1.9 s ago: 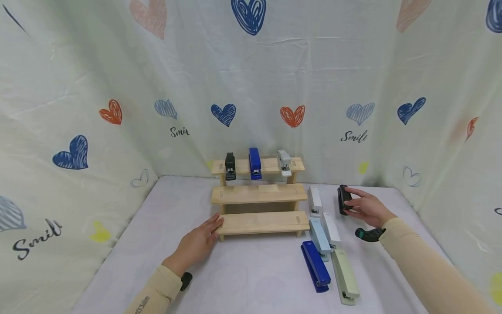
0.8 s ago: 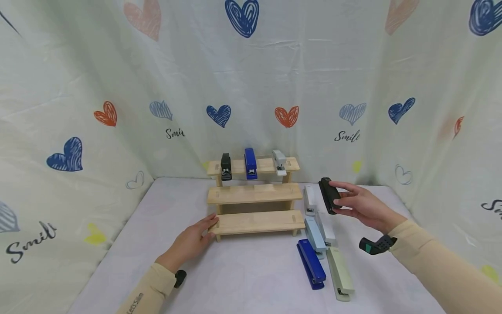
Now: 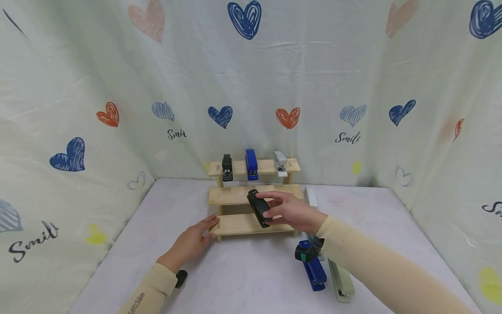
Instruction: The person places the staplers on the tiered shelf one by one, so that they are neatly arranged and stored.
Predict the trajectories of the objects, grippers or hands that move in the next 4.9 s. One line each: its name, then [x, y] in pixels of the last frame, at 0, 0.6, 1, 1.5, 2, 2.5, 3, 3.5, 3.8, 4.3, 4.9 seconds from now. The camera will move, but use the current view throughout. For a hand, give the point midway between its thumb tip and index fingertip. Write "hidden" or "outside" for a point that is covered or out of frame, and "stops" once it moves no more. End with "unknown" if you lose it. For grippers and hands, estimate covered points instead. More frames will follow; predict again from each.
black stapler: [259, 208] [236, 202] [232, 200] [229, 198] stops
right hand: [258, 207] [231, 199] [227, 197] [224, 198] [222, 196] [222, 195] [222, 195] [226, 194] [241, 192] [301, 211] [327, 225]

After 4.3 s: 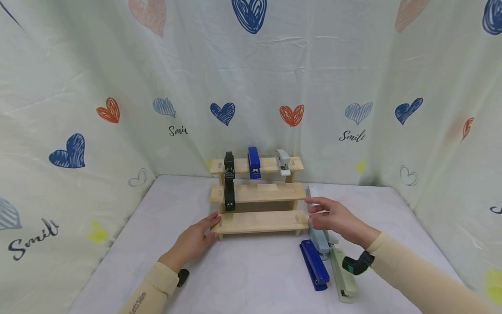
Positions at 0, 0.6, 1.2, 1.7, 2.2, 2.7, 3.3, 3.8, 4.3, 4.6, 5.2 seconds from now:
white stapler: [332, 237] [332, 237] [332, 229] [331, 229] [330, 229] [330, 230] [333, 228] [332, 216] [317, 211] [298, 209] [263, 202]
right hand: [304, 211] [330, 225] [327, 227] [328, 227] [328, 227] [329, 226] [333, 224] [331, 211] [315, 204] [294, 202] [258, 195]

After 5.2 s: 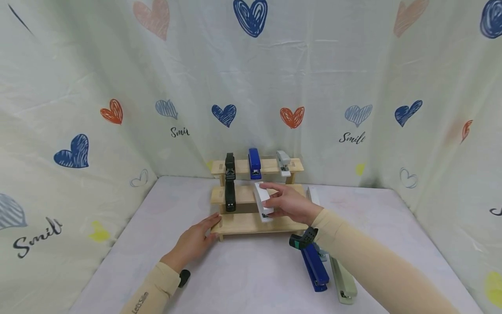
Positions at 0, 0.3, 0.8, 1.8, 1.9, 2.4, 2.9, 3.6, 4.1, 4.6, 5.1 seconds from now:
right hand: [259, 196] [253, 194] [253, 194] [252, 193] [252, 193] [252, 194] [275, 196] [334, 234] [339, 260] [337, 267] [338, 266]

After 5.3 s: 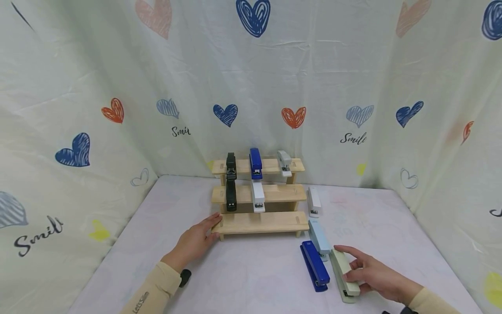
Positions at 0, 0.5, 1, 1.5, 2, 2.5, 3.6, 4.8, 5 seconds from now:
pale green stapler: [344, 274] [350, 259] [345, 232] [315, 213] [296, 205] [291, 200] [288, 196] stops
right hand: [340, 265] [347, 249] [340, 223] [310, 202] [293, 195] [290, 194] [288, 192] [308, 196] [320, 207]

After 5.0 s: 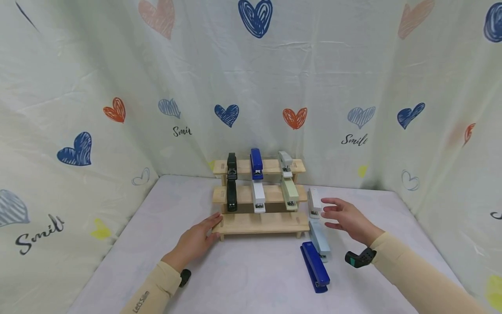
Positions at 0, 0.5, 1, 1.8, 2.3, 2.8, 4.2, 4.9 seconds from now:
light blue stapler: [319, 239] [319, 239] [319, 239] [319, 239] [319, 239] [324, 237] [244, 242] [234, 231]
right hand: [321, 208] [323, 233] [318, 238] [318, 238] [319, 238] [325, 233] [239, 238] [229, 231]

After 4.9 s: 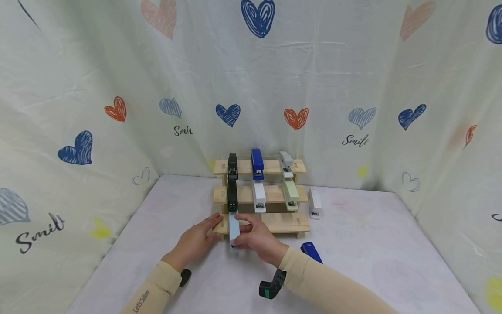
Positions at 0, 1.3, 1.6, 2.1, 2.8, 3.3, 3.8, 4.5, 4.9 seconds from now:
dark blue stapler: [311, 252] [311, 252] [311, 252] [311, 252] [311, 252] [319, 268] stops
right hand: [230, 231] [229, 227] [229, 227] [252, 232] [315, 251] [312, 262] stops

